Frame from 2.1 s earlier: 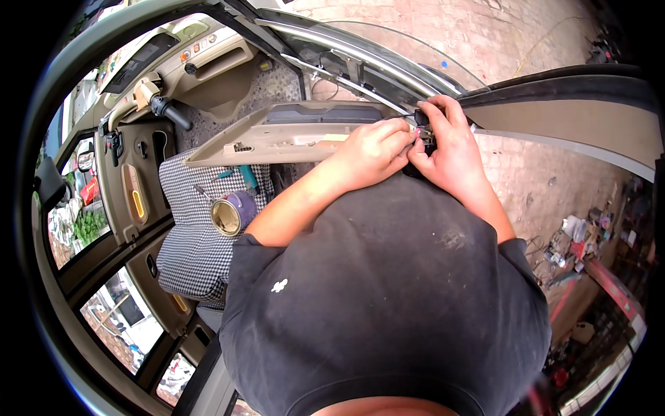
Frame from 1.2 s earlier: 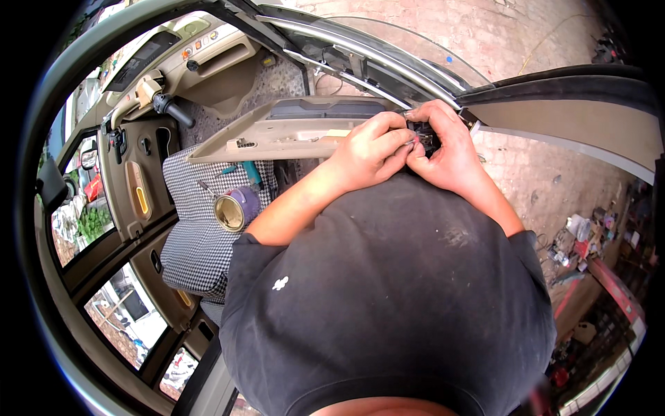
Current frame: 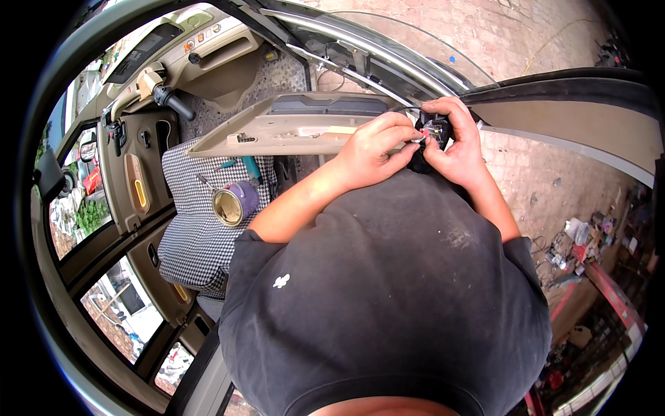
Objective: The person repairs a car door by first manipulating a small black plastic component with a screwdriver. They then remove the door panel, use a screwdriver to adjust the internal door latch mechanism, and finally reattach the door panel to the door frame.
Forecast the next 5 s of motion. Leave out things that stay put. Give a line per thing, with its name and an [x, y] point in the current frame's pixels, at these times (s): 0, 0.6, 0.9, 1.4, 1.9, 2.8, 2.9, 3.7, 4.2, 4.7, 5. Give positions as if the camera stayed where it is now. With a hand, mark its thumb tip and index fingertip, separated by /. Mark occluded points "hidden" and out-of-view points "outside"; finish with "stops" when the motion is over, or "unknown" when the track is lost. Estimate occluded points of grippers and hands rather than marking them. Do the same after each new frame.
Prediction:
black plastic door handle assembly: [431, 133] [435, 137] [436, 135] [436, 138] [449, 128] [436, 81] [437, 79] [363, 84] [350, 102] [362, 100] [382, 100]
beige door trim panel: [286, 127] [286, 127] [286, 127] [286, 127] [286, 127] [286, 127] [286, 127] [292, 113] [293, 125] stops
left hand: [412, 147]/[418, 134] [413, 153]/[416, 142] [415, 155]/[420, 143] [420, 150]/[420, 141] [424, 143]/[426, 126] [267, 156]/[264, 159] [274, 154]/[273, 154] [311, 110]/[286, 121] [310, 134]/[302, 134] [309, 128]/[302, 126] [307, 127]/[302, 127]
right hand: [431, 136]/[429, 109] [434, 141]/[433, 112] [441, 141]/[438, 111] [448, 133]/[441, 107] [451, 118]/[458, 84] [447, 73]/[440, 56] [447, 70]/[442, 53] [358, 87]/[370, 66] [342, 116]/[352, 82] [358, 107]/[375, 74] [373, 112]/[402, 75]

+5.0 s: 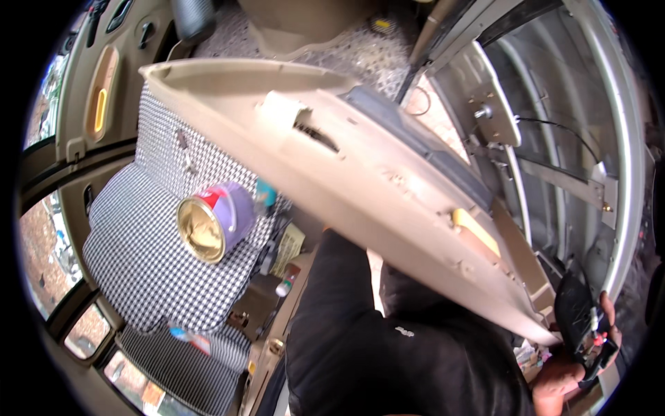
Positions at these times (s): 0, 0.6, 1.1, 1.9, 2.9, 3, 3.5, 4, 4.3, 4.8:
black plastic door handle assembly: [584, 322] [573, 327] [562, 309] [558, 303] [589, 394] [586, 395] [571, 381] [570, 380] [569, 380] [570, 387]
small thin metal screwdriver: hidden hidden hidden [558, 146] hidden hidden [587, 387] [584, 378] [584, 379] [585, 386]
left hand: [366, 145]/[358, 139] [360, 160]/[356, 155] [327, 190]/[323, 184] [517, 218]/[522, 182] unknown
right hand: [586, 372]/[615, 311] [552, 366]/[599, 306] [541, 327]/[582, 285] [548, 325]/[577, 270] unknown

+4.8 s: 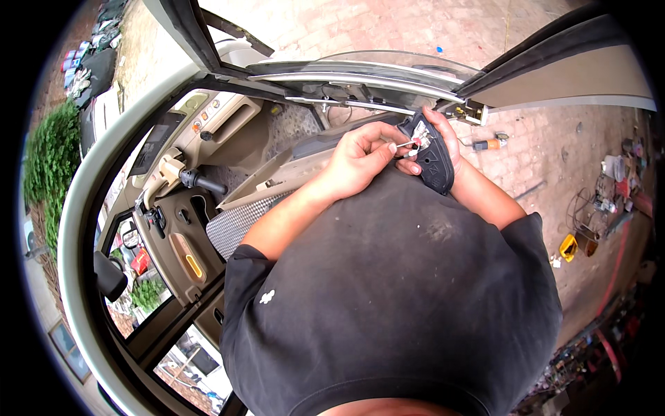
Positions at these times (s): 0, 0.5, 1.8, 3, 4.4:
black plastic door handle assembly: [430, 152] [427, 158] [424, 163] [423, 146] [362, 126]
small thin metal screwdriver: [403, 145] [399, 149] [410, 153] [398, 126] [362, 130]
left hand: [396, 146]/[406, 143] [393, 151]/[404, 154] [404, 155]/[406, 148] [406, 139]/[396, 132] [363, 144]/[359, 131]
right hand: [427, 106]/[412, 140] [424, 110]/[405, 140] [421, 113]/[408, 128] [435, 111]/[407, 104] [373, 120]/[370, 122]

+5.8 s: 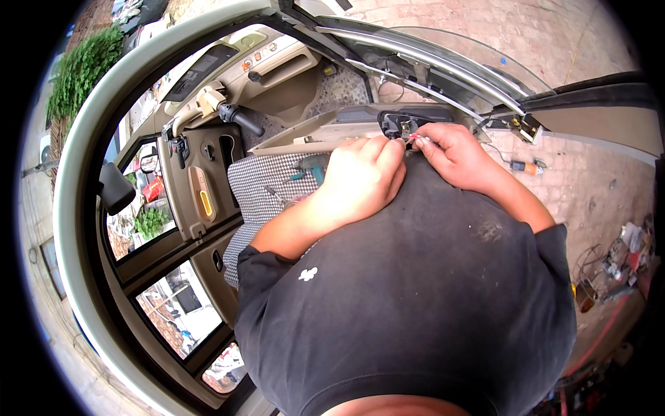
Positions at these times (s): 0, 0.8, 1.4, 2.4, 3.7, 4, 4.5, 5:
black plastic door handle assembly: [401, 126] [418, 122] [415, 120] [418, 116] [394, 119] [399, 129] stops
left hand: [397, 160]/[399, 147] [406, 155]/[404, 149] [405, 148]/[403, 150] [393, 129]/[374, 102] [407, 136]/[407, 107] [415, 148]/[409, 115] [415, 154]/[409, 118] [413, 149]/[408, 117]
right hand: [420, 142]/[417, 142] [425, 151]/[430, 147] [427, 132]/[417, 150] [426, 132]/[419, 145] [424, 152]/[427, 144] [427, 158]/[430, 150] [426, 159]/[428, 154] [425, 157]/[425, 154]

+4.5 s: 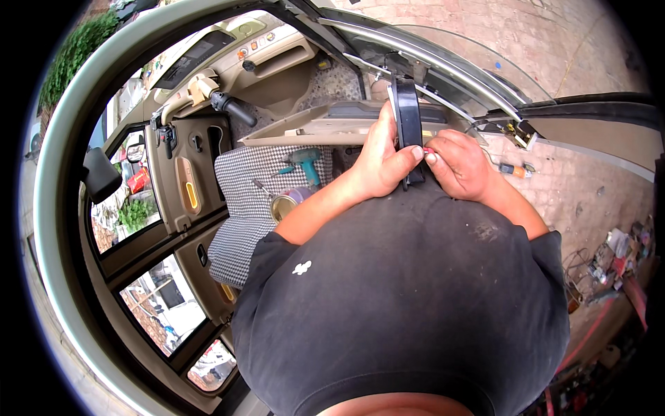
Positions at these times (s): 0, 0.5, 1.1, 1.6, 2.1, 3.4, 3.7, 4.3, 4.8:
black plastic door handle assembly: [408, 127] [408, 127] [414, 126] [395, 119] [372, 106] [276, 192] [282, 185] [263, 185] [263, 185]
beige door trim panel: [327, 125] [327, 125] [327, 125] [327, 125] [327, 125] [319, 133] [318, 132] [318, 127] [348, 126]
small thin metal screwdriver: hidden hidden [444, 146] [427, 136] [444, 123] hidden hidden hidden hidden
left hand: [420, 151]/[413, 115] [417, 146]/[412, 114] [420, 138]/[418, 111] [403, 123]/[404, 105] [367, 99]/[388, 90] [270, 176]/[284, 182] [270, 187]/[277, 195] [253, 159]/[263, 159] [261, 127]/[258, 131]
right hand: [428, 157]/[430, 152] [427, 155]/[427, 152] [421, 144]/[425, 139] [428, 143]/[427, 132] [438, 124]/[436, 116] [401, 135]/[400, 126] [399, 135]/[400, 130] [400, 131]/[407, 128] [397, 151]/[403, 142]

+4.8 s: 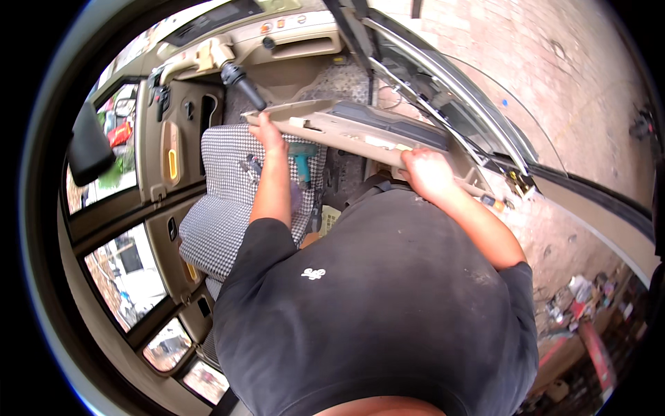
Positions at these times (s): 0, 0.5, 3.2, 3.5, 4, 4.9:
beige door trim panel: [359, 133] [379, 163] [502, 241] [506, 237] [505, 229] [488, 219]
left hand: [265, 112]/[259, 114] [289, 107]/[278, 106] unknown
right hand: [404, 172]/[413, 165] [431, 213]/[441, 207] [508, 269]/[523, 281] [518, 256]/[531, 269] [534, 241]/[542, 253] [528, 229]/[531, 239]

